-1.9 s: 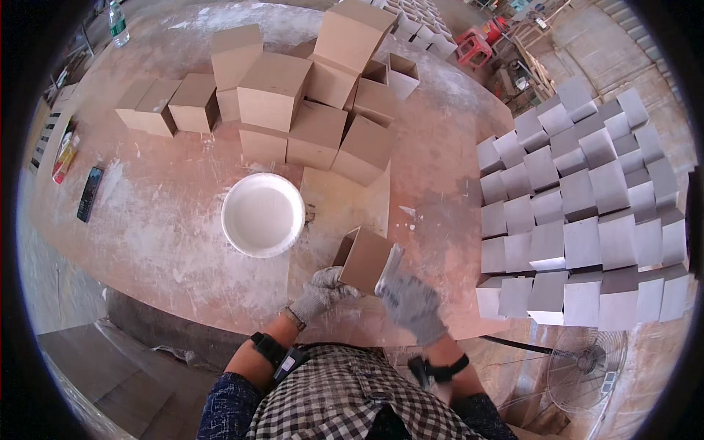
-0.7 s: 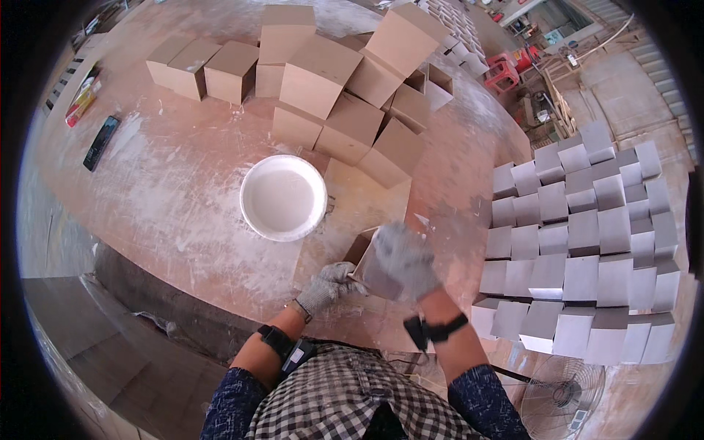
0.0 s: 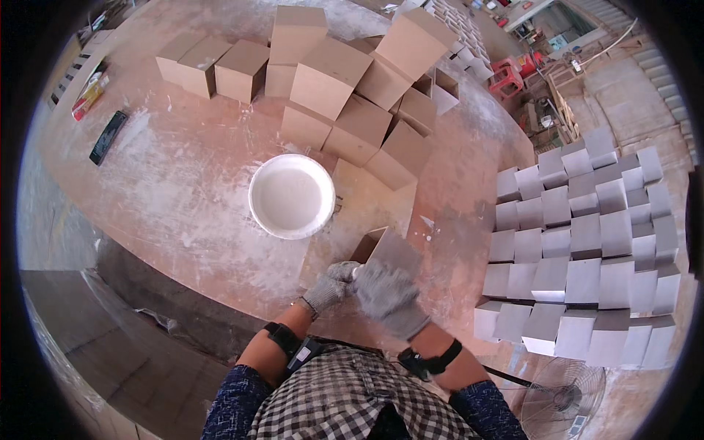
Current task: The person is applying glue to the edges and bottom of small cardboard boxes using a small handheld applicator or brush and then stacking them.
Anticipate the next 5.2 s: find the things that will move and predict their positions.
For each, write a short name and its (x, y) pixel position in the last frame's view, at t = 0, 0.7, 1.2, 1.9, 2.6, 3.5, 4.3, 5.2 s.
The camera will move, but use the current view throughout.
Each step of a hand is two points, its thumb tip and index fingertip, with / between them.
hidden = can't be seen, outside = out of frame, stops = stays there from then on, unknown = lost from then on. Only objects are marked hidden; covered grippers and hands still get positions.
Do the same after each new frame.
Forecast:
small open cardboard box: (385, 255) (380, 257) (381, 262) (385, 262) (384, 257) (387, 261) (384, 259) (371, 254)
grey and pink applicator cloth: (362, 277) (386, 272) (399, 266) (418, 252) (366, 286) (349, 294) (370, 323) (386, 264)
left hand: (364, 286)/(363, 277) (362, 288)/(360, 278) (361, 286)/(356, 274) (367, 289)/(360, 278) (363, 288)/(358, 277) (366, 289)/(364, 278) (361, 282)/(367, 270) (347, 275)/(355, 265)
right hand: (365, 281)/(370, 276) (382, 272)/(385, 268) (396, 265)/(402, 263) (415, 250)/(419, 249) (364, 286)/(373, 283) (357, 307)/(358, 299) (373, 326)/(378, 318) (380, 263)/(388, 259)

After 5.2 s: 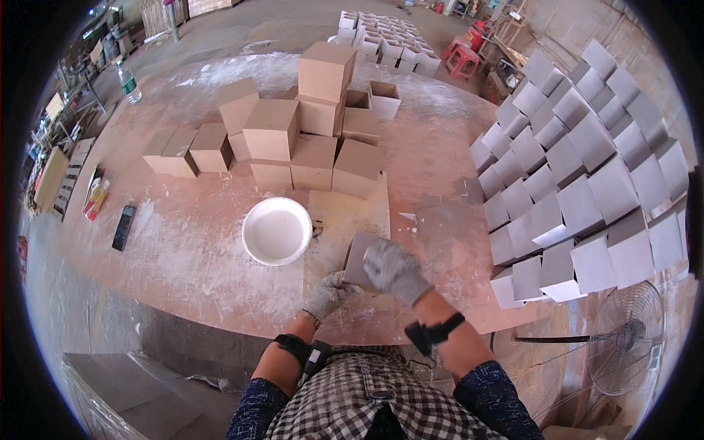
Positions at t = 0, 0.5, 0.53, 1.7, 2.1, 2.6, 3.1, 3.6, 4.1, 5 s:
small open cardboard box: (365, 262) (373, 260) (371, 259) (356, 261) (351, 260) (357, 260) (351, 263) (363, 257) (353, 263) (357, 254)
grey and pink applicator cloth: (372, 263) (436, 297) (436, 295) (383, 276) (371, 259) (377, 287) (359, 268) (364, 231) (340, 257) (345, 284)
left hand: (350, 287)/(355, 276) (367, 291)/(365, 281) (367, 290)/(365, 281) (356, 295)/(358, 288) (349, 299)/(352, 279) (352, 297)/(353, 283) (348, 298)/(351, 281) (358, 297)/(358, 279) stops
right hand: (366, 263)/(373, 258) (430, 283)/(432, 280) (431, 281)/(434, 278) (376, 271)/(380, 266) (368, 251)/(374, 246) (373, 276)/(381, 273) (355, 263)/(360, 258) (353, 230)/(359, 227) (338, 249)/(342, 244) (345, 279)/(351, 276)

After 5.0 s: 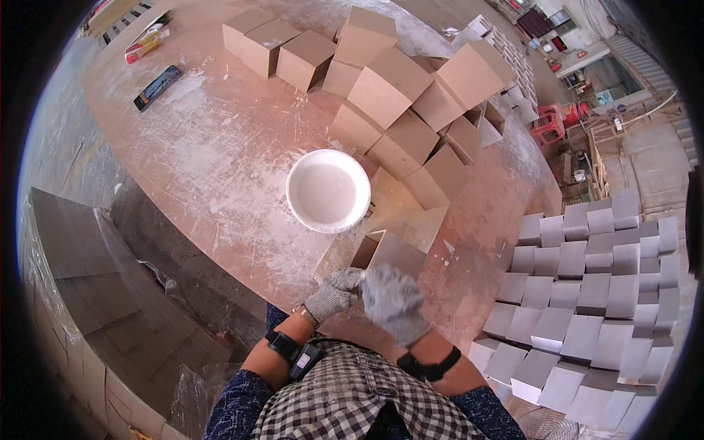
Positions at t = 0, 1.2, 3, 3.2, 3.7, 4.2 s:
grey and pink applicator cloth: (368, 285) (421, 258) (403, 238) (367, 280) (378, 273) (410, 248)
right hand: (371, 281)/(378, 280) (419, 249)/(425, 253) (399, 239)/(407, 238) (372, 274)/(379, 269) (381, 268)/(389, 265) (409, 230)/(415, 231)

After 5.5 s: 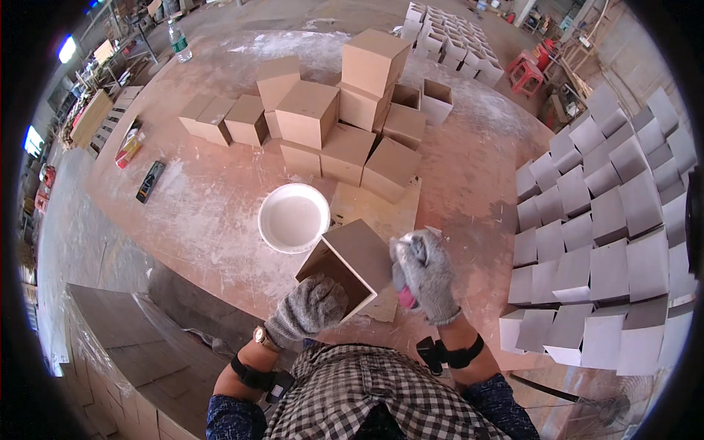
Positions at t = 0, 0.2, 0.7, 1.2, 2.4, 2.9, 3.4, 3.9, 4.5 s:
small open cardboard box: (345, 267) (349, 259) (373, 259) (382, 267) (376, 257) stops
grey and pink applicator cloth: (404, 275) (370, 308) (447, 308) (432, 314) (436, 251) (319, 276) (303, 282) (304, 293) (300, 297)
left hand: (328, 312)/(342, 297) (333, 307)/(344, 291) (357, 291)/(361, 285) (368, 256)/(368, 261) (143, 204)/(137, 211) (160, 162)/(155, 165) (142, 183)/(133, 186) (147, 206)/(139, 211) (158, 114)/(159, 121)
right hand: (396, 250)/(401, 248) (371, 286)/(377, 281) (461, 283)/(464, 280) (437, 292)/(440, 289) (367, 272)/(373, 278) (322, 265)/(329, 265) (312, 261)/(314, 267) (310, 270)/(317, 275) (311, 278)/(312, 282)

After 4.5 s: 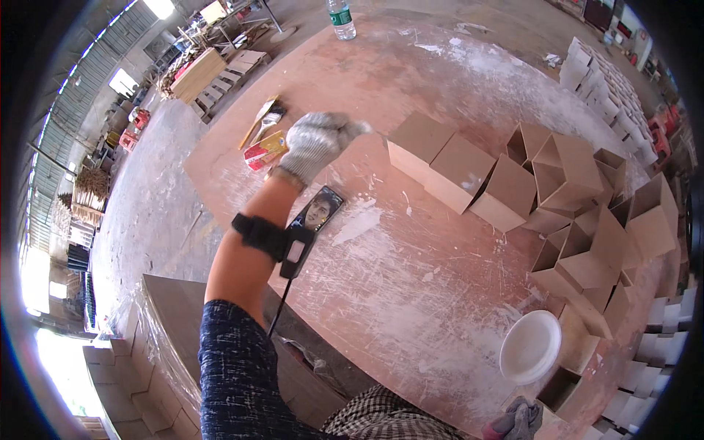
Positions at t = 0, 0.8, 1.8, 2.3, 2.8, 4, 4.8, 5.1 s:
grey and pink applicator cloth: (506, 420) (522, 435) (534, 348) (550, 374) (545, 396) (583, 379) (589, 377) (555, 410)
left hand: (358, 127)/(349, 134) (429, 412)/(428, 407) outside (444, 439)/(441, 437) (447, 432)/(447, 428) (541, 407)/(548, 401) (538, 404)/(545, 397) (535, 403)/(541, 396)
right hand: (523, 407)/(521, 408) (536, 419)/(537, 415) (530, 349)/(529, 340) (549, 356)/(542, 352) (543, 381)/(549, 377) (584, 376)/(588, 374) (590, 375)/(591, 378) (557, 409)/(564, 406)

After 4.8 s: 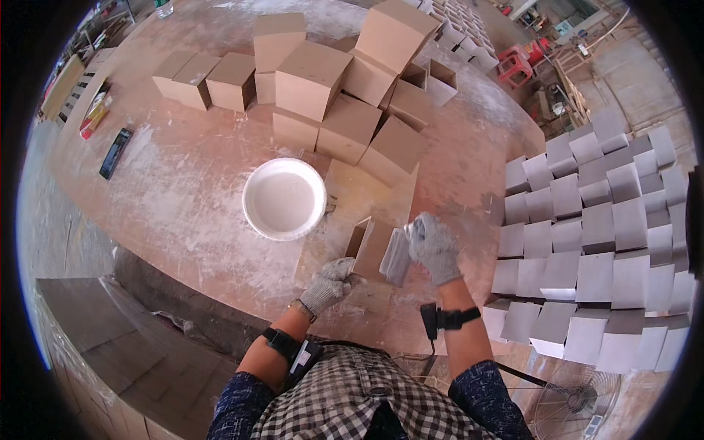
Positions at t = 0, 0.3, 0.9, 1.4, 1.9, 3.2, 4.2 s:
grey and pink applicator cloth: (411, 233) (385, 284) (394, 228) (356, 267) (355, 266) (352, 260) (417, 232)
right hand: (410, 230)/(417, 234) (386, 281)/(397, 277) (390, 224)/(399, 223) (363, 255)/(374, 250) (350, 267)/(363, 266) (357, 256)/(363, 251) (415, 224)/(420, 223)

